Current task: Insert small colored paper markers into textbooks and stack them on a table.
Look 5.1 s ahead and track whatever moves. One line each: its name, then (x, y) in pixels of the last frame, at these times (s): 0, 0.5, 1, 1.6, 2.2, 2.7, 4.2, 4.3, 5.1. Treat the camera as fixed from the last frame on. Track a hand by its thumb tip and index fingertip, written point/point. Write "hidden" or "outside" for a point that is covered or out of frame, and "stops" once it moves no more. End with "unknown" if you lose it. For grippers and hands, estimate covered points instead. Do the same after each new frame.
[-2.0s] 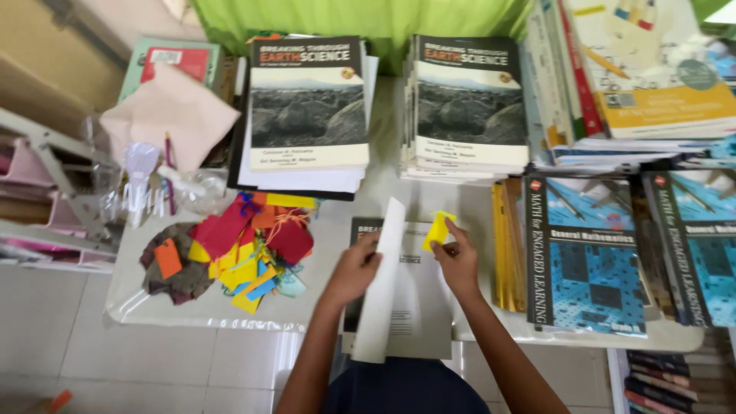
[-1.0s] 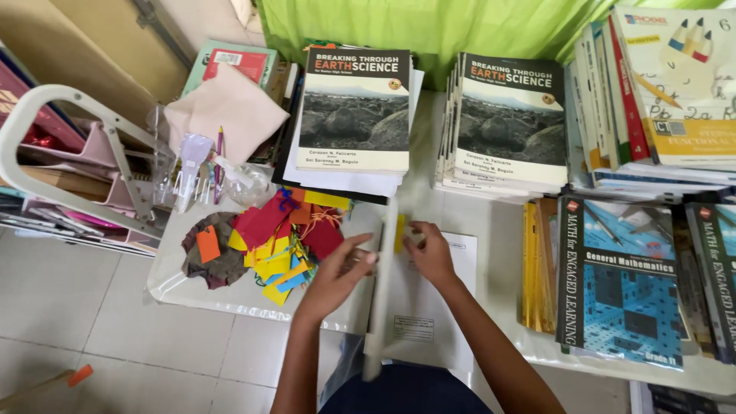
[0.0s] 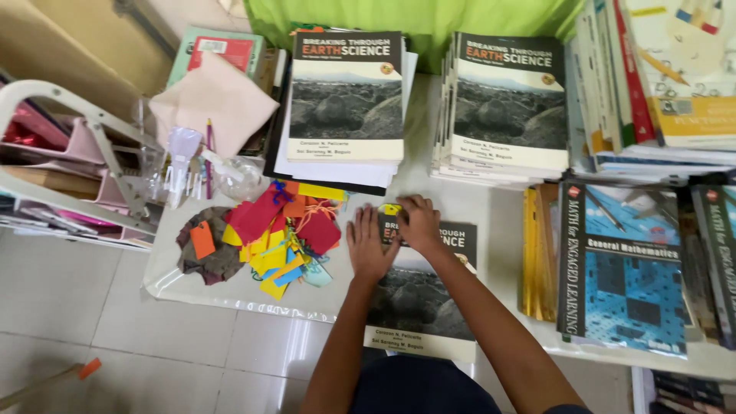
Earth Science textbook: (422, 287) (421, 286) (422, 286) (446, 296) (419, 205) (347, 88) (342, 84) stops
yellow paper marker: (391, 209) (389, 206) (402, 209) (438, 211) (344, 102) (296, 0) (307, 9) stops
Earth Science textbook: (509, 101) (509, 101) (509, 101) (509, 101) (509, 101) (509, 101) (509, 101) (500, 89) (459, 151)
left hand: (396, 235)/(370, 206) (404, 238)/(376, 209) (398, 247)/(388, 222) (422, 284)/(420, 226) (369, 192)/(346, 160) (295, 101)/(285, 76) (442, 98)/(439, 61) (455, 116)/(443, 91) (446, 157)/(427, 124)
right hand: (399, 216)/(396, 202) (394, 207)/(395, 203) (429, 235)/(444, 217) (458, 235)/(457, 224) (493, 208)/(482, 187) (393, 98)/(401, 63) (439, 133)/(466, 90) (445, 138)/(468, 94) (507, 188)/(521, 163)

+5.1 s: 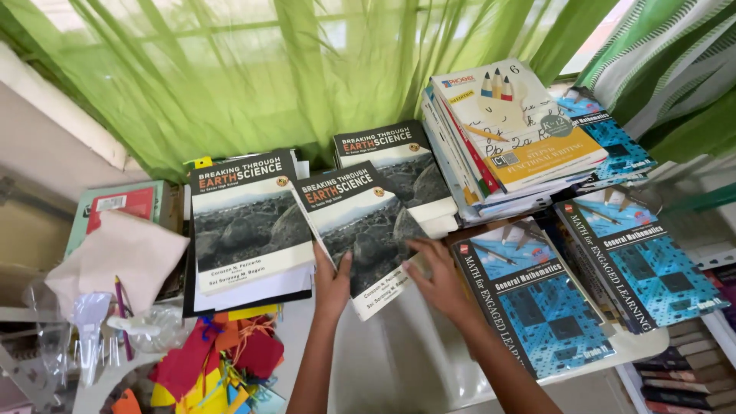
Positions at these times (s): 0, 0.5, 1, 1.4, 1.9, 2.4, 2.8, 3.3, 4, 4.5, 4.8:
Earth Science textbook: (366, 238) (378, 309) (387, 344) (384, 345) (368, 342) (368, 342) (368, 342) (368, 342) (368, 342) (368, 342) (374, 337)
yellow paper marker: hidden hidden hidden hidden hidden (167, 408) (169, 401) (179, 391) (200, 374) (362, 316) (415, 304)
left hand: (349, 254)/(323, 231) (344, 337)/(322, 306) (362, 378)/(349, 352) (349, 377)/(328, 347) (251, 388)/(239, 371) (182, 395)/(175, 390) (184, 399)/(175, 393) (199, 391)/(192, 388) (224, 359)/(214, 343) (351, 326)/(348, 311) (422, 326)/(383, 287)
right hand: (406, 265)/(408, 240) (412, 283)/(413, 258) (417, 321)/(423, 304) (416, 333)/(404, 305) (277, 374)/(268, 359) (202, 389)/(203, 375) (206, 376)/(207, 360) (216, 380)/(216, 362) (239, 378)/(232, 347) (372, 303)/(373, 298) (420, 297)/(422, 293)

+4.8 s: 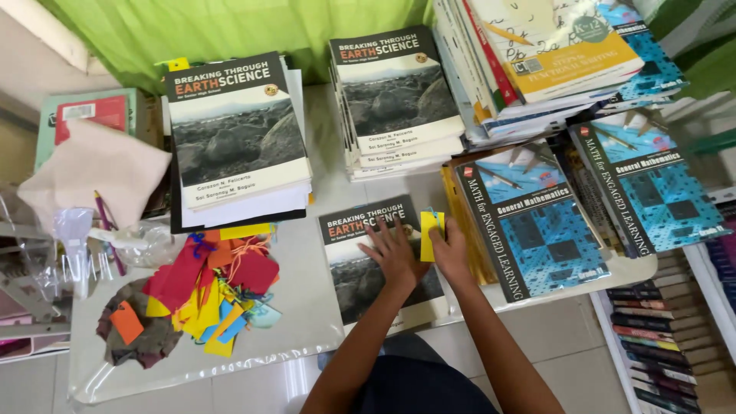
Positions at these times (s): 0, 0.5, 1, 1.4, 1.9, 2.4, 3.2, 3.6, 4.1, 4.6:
Earth Science textbook: (382, 267) (386, 272) (373, 280) (368, 282) (368, 285) (385, 266) (385, 272) (372, 261) (286, 154) (238, 126)
yellow paper marker: (431, 236) (400, 217) (354, 224) (331, 234) (335, 238) (320, 217) (336, 210) (327, 187) (186, 88) (169, 66)
left hand: (431, 258)/(393, 218) (380, 258)/(371, 235) (301, 279)/(292, 252) (272, 291)/(260, 269) (296, 285)/(286, 259) (376, 242)/(366, 242) (354, 264)/(338, 246) (343, 276)/(338, 243) (219, 164)/(208, 146) (187, 142)/(156, 120)
right hand: (433, 229)/(434, 226) (407, 206)/(402, 205) (360, 210)/(356, 211) (338, 221)/(343, 214) (337, 225)/(340, 216) (407, 172)/(399, 184) (401, 240)/(423, 227) (405, 223)/(405, 222) (336, 144)/(336, 121) (272, 119)/(281, 95)

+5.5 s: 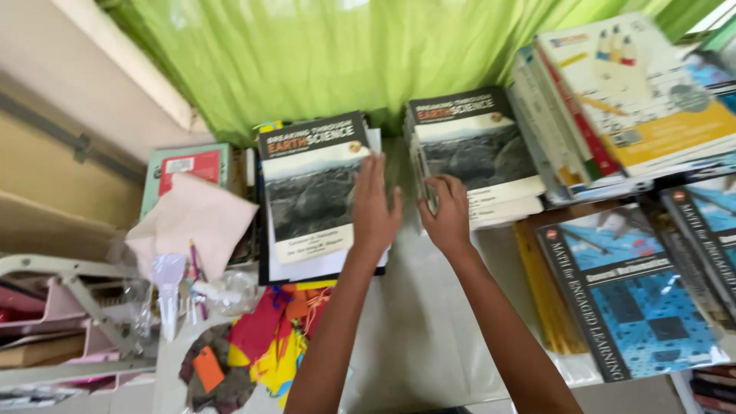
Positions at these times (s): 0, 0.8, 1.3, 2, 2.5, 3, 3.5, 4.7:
Earth Science textbook: (476, 149) (482, 179) (451, 254) (453, 331) (458, 340) (450, 337) (444, 334) (444, 334)
red paper marker with blue yarn: (258, 330) (258, 330) (258, 330) (258, 330) (258, 330) (258, 330) (258, 330) (335, 341)
left hand: (396, 189)/(379, 154) (452, 201)/(429, 186) (419, 281)/(403, 256) (414, 359)/(401, 341) (417, 365)/(405, 345) (411, 360)/(395, 331) (377, 356)/(364, 332) (309, 331)/(304, 318)
right hand: (421, 196)/(429, 175) (474, 253)/(483, 220) (499, 233)/(508, 216) (477, 293)/(485, 286) (483, 302)/(494, 295) (474, 305)/(485, 289) (410, 316)/(410, 300) (335, 348)/(341, 337)

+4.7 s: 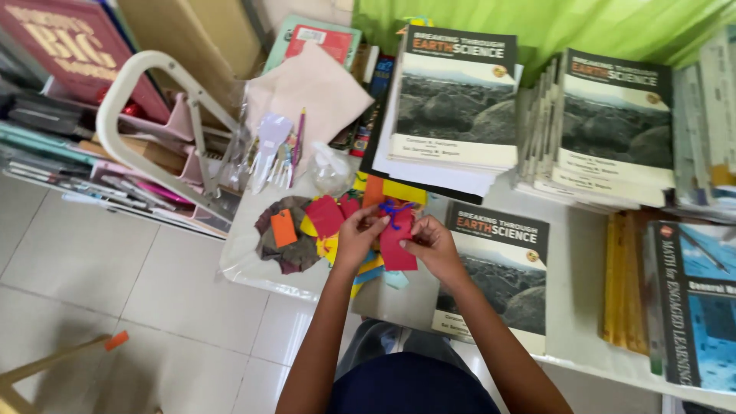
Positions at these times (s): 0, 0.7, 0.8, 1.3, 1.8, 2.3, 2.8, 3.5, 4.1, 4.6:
Earth Science textbook: (493, 276) (493, 276) (493, 276) (493, 276) (496, 279) (530, 282) (531, 285) (493, 279) (517, 280) (516, 204)
red paper marker with blue yarn: (397, 241) (475, 283) (481, 277) (512, 283) (575, 280) (545, 249) (482, 229) (482, 205) (527, 200) (470, 99)
left hand: (385, 219)/(381, 208) (483, 244)/(482, 240) (491, 246)/(489, 243) (507, 245)/(503, 240) (554, 288)/(532, 241) (513, 272)/(520, 242) (477, 253)/(472, 227) (462, 267)/(434, 238) (507, 287)/(501, 245) (483, 211)/(461, 172)
right hand: (404, 243)/(414, 235) (497, 254)/(496, 243) (504, 257)/(503, 246) (531, 278)/(541, 251) (586, 273)/(597, 259) (554, 250)/(560, 229) (482, 225)/(482, 199) (549, 237)/(542, 238) (550, 235)/(539, 246) (558, 233)/(548, 210)

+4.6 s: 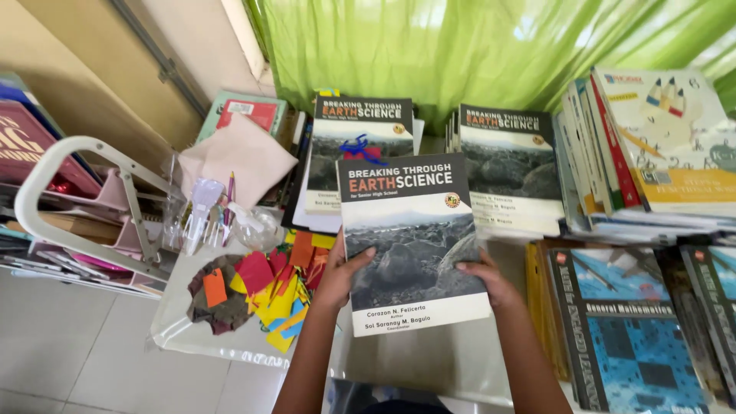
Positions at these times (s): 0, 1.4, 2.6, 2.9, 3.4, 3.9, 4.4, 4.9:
Earth Science textbook: (412, 243) (353, 147) (360, 146) stops
red paper marker with blue yarn: (362, 152) (330, 83) stops
Earth Science textbook: (509, 161) (509, 161) (509, 161) (499, 152) (482, 201) (448, 290) (435, 306) (430, 299)
left hand: (374, 252)/(358, 217) (318, 158)/(304, 134) (475, 183)/(466, 153) (472, 182)/(449, 159) (442, 226)/(431, 201) (396, 335)/(398, 302) (392, 336)/(379, 310) (374, 310)/(370, 294)
right hand: (463, 266)/(458, 244) (381, 171)/(394, 143) (492, 217)/(514, 192) (488, 220)/(513, 192) (498, 230)/(528, 215) (490, 280)/(498, 270) (472, 299)/(490, 279) (403, 293)/(404, 274)

